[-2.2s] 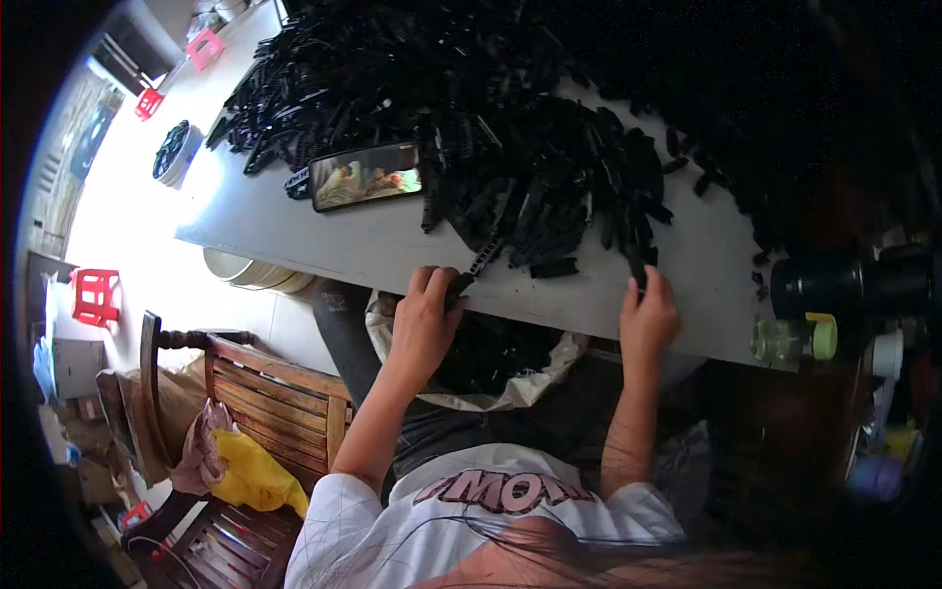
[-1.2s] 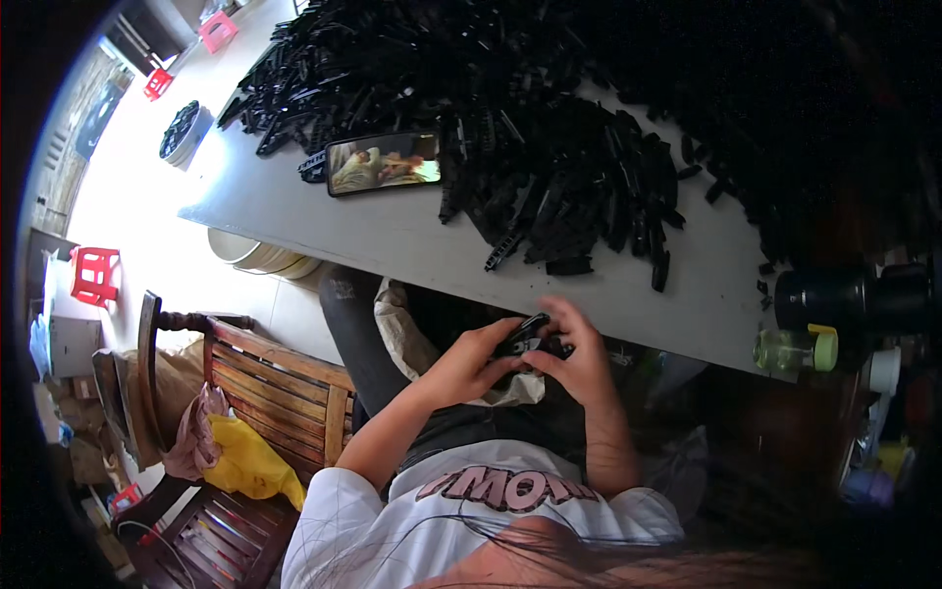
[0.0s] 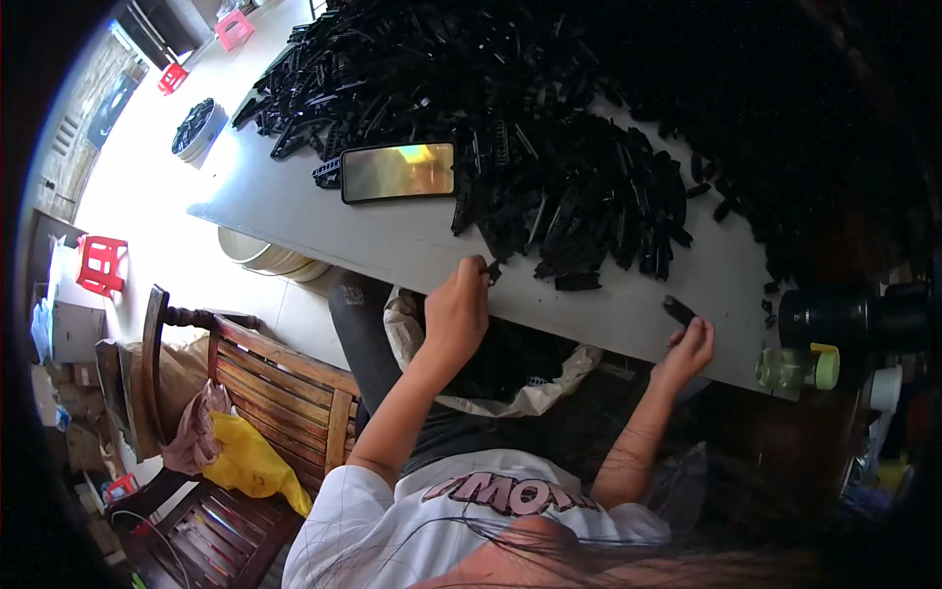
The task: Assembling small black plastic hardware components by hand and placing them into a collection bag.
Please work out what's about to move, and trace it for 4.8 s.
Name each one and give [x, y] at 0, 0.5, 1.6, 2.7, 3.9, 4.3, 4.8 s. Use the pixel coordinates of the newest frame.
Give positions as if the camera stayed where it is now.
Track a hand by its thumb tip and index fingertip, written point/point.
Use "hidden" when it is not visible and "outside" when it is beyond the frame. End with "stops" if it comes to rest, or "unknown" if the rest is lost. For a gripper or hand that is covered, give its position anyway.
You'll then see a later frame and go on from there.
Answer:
long black plastic part: [490, 272] [549, 334] hidden hidden hidden hidden hidden
black plastic cover: [679, 311] [564, 345] hidden hidden hidden hidden hidden
black plastic cover: [577, 281] [577, 281] [605, 306] [620, 344] [565, 321] [558, 332] [518, 343]
long black plastic part: hidden hidden hidden [543, 272] [540, 298] [536, 314] [498, 336]
left hand: [486, 279]/[484, 267] [550, 364]/[556, 329] [533, 279]/[535, 262] [558, 329]/[551, 296] [537, 322]/[532, 296] [536, 344]/[534, 303] [487, 357]/[495, 328]
right hand: [694, 318]/[694, 313] [557, 344]/[575, 316] [591, 308]/[602, 293] [627, 317]/[629, 309] [566, 329]/[563, 310] [543, 333]/[553, 312] [499, 350]/[508, 325]

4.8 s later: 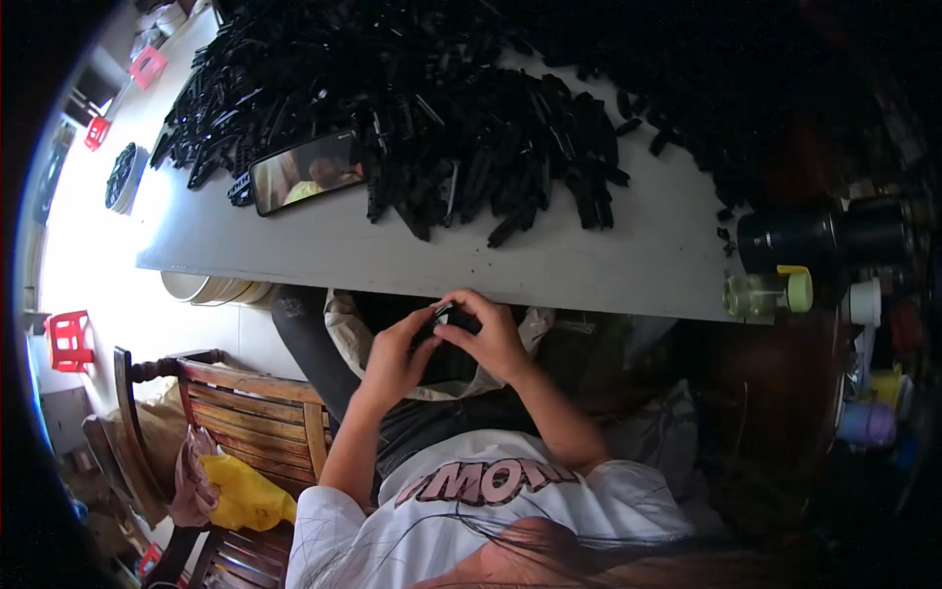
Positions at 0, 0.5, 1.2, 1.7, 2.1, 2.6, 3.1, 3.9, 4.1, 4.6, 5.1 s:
long black plastic part: [506, 230] [503, 237] [498, 248] [511, 280] [510, 301] hidden hidden hidden hidden hidden hidden
black plastic cover: [587, 211] [584, 212] [530, 278] [535, 292] [526, 295] hidden hidden hidden hidden hidden hidden
black plastic cover: [605, 211] [605, 211] [605, 211] [605, 211] [605, 211] [613, 232] [529, 274] [492, 306] hidden hidden hidden
long black plastic part: hidden hidden hidden hidden hidden [418, 195] [459, 259] [469, 305] hidden hidden hidden
long black plastic part: hidden hidden hidden hidden hidden hidden [415, 219] [415, 219] [409, 227] [412, 262] [471, 291]
black plastic cover: hidden hidden hidden hidden hidden hidden hidden hidden [592, 192] [578, 222] [494, 294]
left hand: [434, 339]/[435, 309] [506, 243]/[500, 220] [498, 278]/[485, 245] [505, 310]/[502, 282] [499, 318]/[502, 293] [418, 195]/[411, 177] [461, 273]/[470, 252] [454, 305]/[459, 255] [414, 237]/[406, 210] [425, 278]/[409, 245] [486, 309]/[484, 278]
right hand: [444, 330]/[448, 302] [576, 219]/[594, 205] [551, 271]/[550, 260] [519, 300]/[528, 272] [528, 298]/[527, 278] [609, 240]/[623, 228] [522, 279]/[529, 243] [484, 311]/[479, 284] [579, 209]/[587, 197] [574, 230]/[584, 197] [482, 296]/[481, 265]

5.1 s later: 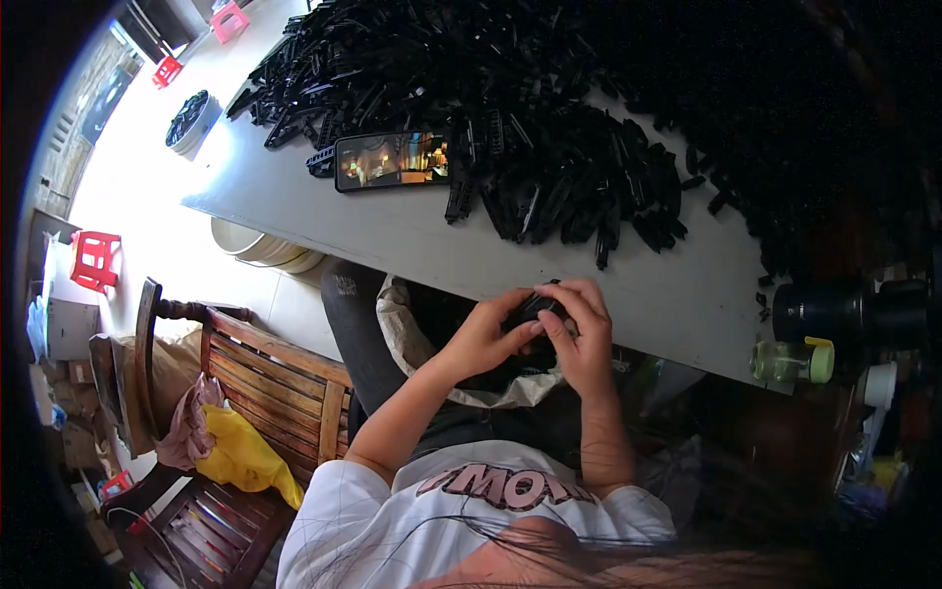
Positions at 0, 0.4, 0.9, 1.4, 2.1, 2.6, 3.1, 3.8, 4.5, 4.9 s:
long black plastic part: [530, 306] [562, 313] hidden hidden hidden hidden hidden hidden hidden hidden
black plastic cover: [551, 314] [572, 311] hidden hidden hidden hidden hidden hidden hidden hidden
long black plastic part: [456, 205] [456, 205] [460, 239] [465, 279] [533, 300] hidden hidden hidden hidden hidden
black plastic cover: hidden [655, 234] [646, 244] [636, 279] [553, 311] hidden hidden hidden hidden hidden
long black plastic part: hidden hidden hidden [450, 195] [450, 195] [450, 195] [449, 232] [518, 301] [508, 335] hidden
black plastic cover: hidden hidden hidden hidden hidden [611, 316] [662, 239] [541, 311] [518, 338] hidden
left hand: [539, 326]/[541, 297] [531, 321]/[534, 297] [453, 205]/[449, 194] [452, 259]/[469, 253] [534, 325]/[537, 292] [478, 242]/[471, 222] [444, 251]/[440, 221] [519, 334]/[519, 293] [493, 359]/[495, 334] [465, 236]/[481, 216]
right hand: [540, 313]/[544, 284] [566, 311]/[568, 297] [644, 245]/[653, 235] [637, 275]/[655, 259] [551, 310]/[563, 284] [619, 282]/[621, 282] [664, 252]/[674, 237] [529, 323]/[537, 301] [498, 348]/[508, 327] [651, 243]/[663, 231]

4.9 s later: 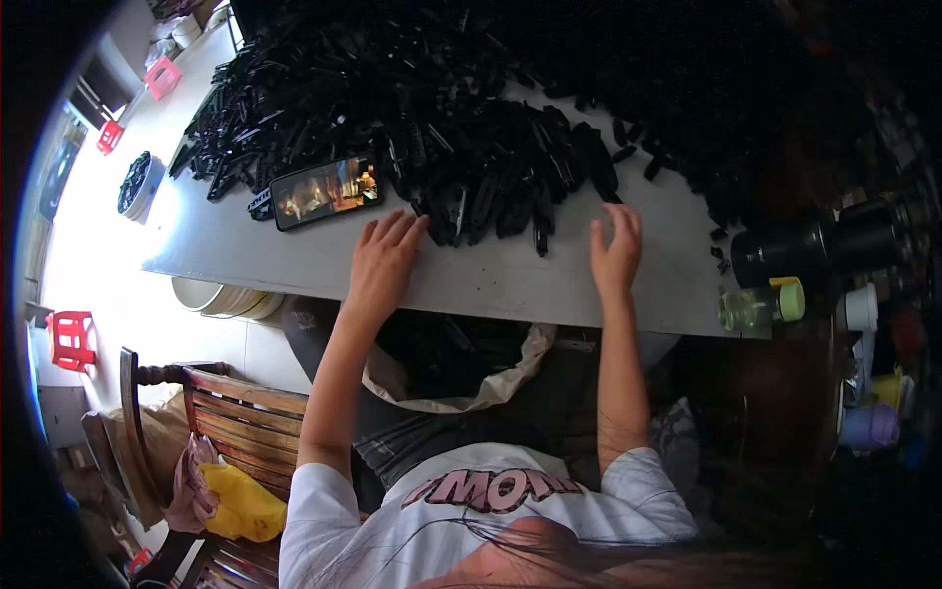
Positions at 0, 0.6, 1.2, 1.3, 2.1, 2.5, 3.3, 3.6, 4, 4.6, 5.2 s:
long black plastic part: [439, 228] [434, 245] [462, 281] [477, 293] hidden hidden hidden hidden hidden hidden hidden
black plastic cover: [608, 193] [605, 243] [488, 279] [496, 292] hidden hidden hidden hidden hidden hidden hidden
long black plastic part: hidden hidden hidden hidden hidden [530, 273] [500, 287] [519, 317] [523, 337] hidden hidden
black plastic cover: hidden hidden hidden hidden [613, 182] [619, 223] [540, 322] [549, 331] [542, 330] hidden hidden
black plastic cover: hidden hidden hidden hidden hidden hidden hidden hidden hidden [616, 168] [601, 237]
left hand: [411, 250]/[423, 228] [414, 257]/[421, 230] [471, 305]/[463, 273] [481, 322]/[480, 292] [530, 264]/[551, 241] [516, 282]/[524, 262] [498, 301]/[503, 291] [521, 344]/[520, 308] [512, 359]/[513, 327] [448, 298]/[439, 280] [471, 312]/[462, 300]
right hand: [596, 223]/[606, 209] [599, 243]/[608, 230] [495, 289]/[498, 273] [486, 308]/[495, 281] [612, 190]/[621, 174] [619, 233]/[631, 219] [555, 321]/[547, 309] [528, 336]/[539, 311] [536, 331]/[533, 320] [604, 170]/[614, 158] [599, 246]/[601, 221]

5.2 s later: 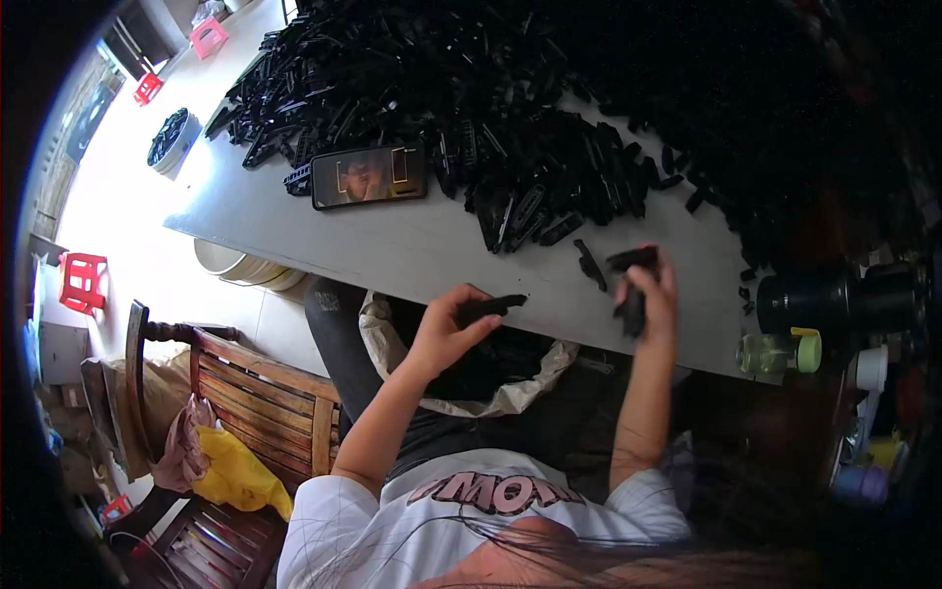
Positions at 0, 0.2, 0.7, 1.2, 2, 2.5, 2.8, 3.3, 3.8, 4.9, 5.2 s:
long black plastic part: [493, 306] [502, 307] [482, 292] [539, 324] hidden hidden hidden hidden hidden hidden hidden
black plastic cover: [633, 261] [519, 343] [513, 327] [560, 340] hidden hidden hidden hidden hidden hidden hidden
long black plastic part: [590, 265] [590, 265] [590, 265] [590, 265] [590, 265] [566, 263] [519, 275] [493, 296] [513, 311] [528, 334] hidden
black plastic cover: hidden hidden hidden hidden hidden hidden hidden [636, 256] [640, 267] [542, 326] hidden
left hand: [496, 320]/[488, 307] [502, 316]/[498, 305] [475, 302]/[478, 296] [526, 352]/[525, 324] [522, 304]/[538, 283] [561, 294]/[562, 272] [509, 273]/[522, 259] [494, 304]/[500, 292] [516, 317]/[523, 302] [527, 352]/[534, 326] [551, 276]/[556, 245]
right hand: [631, 269]/[635, 244] [534, 349]/[527, 324] [521, 340]/[524, 315] [542, 334]/[558, 303] [519, 398]/[529, 377] [619, 197]/[625, 177] [607, 225]/[616, 203] [645, 249]/[653, 235] [657, 243]/[657, 242] [538, 330]/[540, 310] [603, 286]/[614, 272]

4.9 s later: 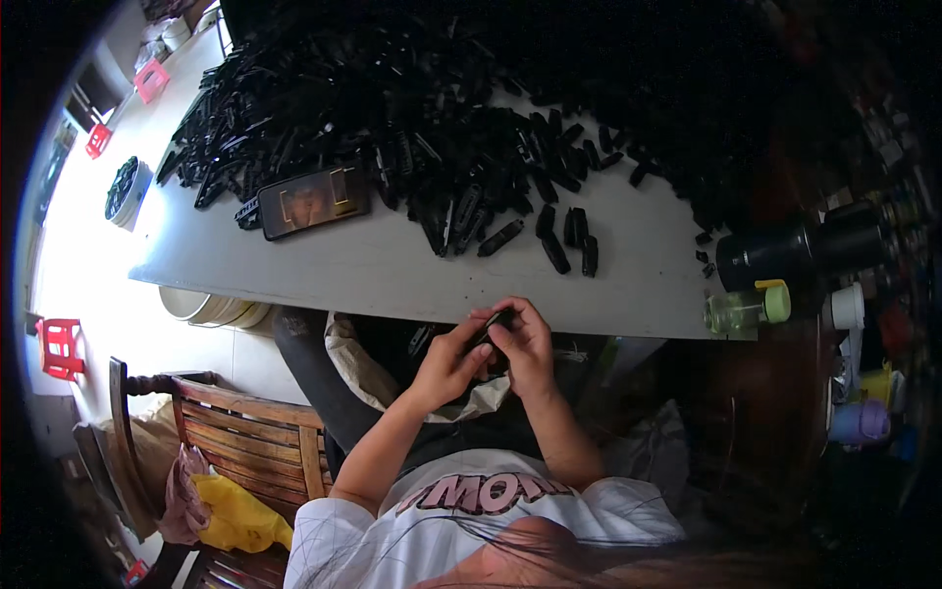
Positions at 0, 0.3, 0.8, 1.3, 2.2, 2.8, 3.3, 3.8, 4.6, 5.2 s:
long black plastic part: [500, 237] [508, 231] [475, 288] [492, 316] hidden hidden hidden hidden hidden hidden
black plastic cover: [555, 253] [555, 254] [553, 297] [522, 324] hidden hidden hidden hidden hidden hidden
black plastic cover: [545, 222] [545, 222] [545, 222] [545, 222] [542, 238] [508, 296] [483, 310] hidden hidden hidden
long black plastic part: hidden hidden hidden [432, 233] [418, 239] [430, 280] [474, 309] hidden hidden hidden
black plastic cover: [589, 256] [589, 256] [589, 256] [589, 256] [589, 256] [589, 256] [589, 256] [590, 251] [502, 303] [539, 308]
long black plastic part: hidden hidden hidden hidden hidden [444, 239] [444, 239] [444, 229] [468, 295] hidden
left hand: [489, 348]/[491, 321] [501, 270]/[501, 238] [476, 309]/[467, 276] [500, 339]/[496, 310] [419, 247]/[412, 234] [425, 293]/[426, 275] [476, 333]/[482, 308] [457, 265]/[451, 237] [470, 320]/[468, 290] [456, 292]/[468, 265]
right hand: [494, 324]/[494, 304] [555, 272]/[564, 256] [544, 305]/[548, 286] [508, 329]/[512, 306] [530, 242]/[540, 233] [512, 280]/[491, 267] [478, 322]/[470, 282] [582, 250]/[598, 233] [472, 311]/[492, 296] [535, 284]/[544, 284]

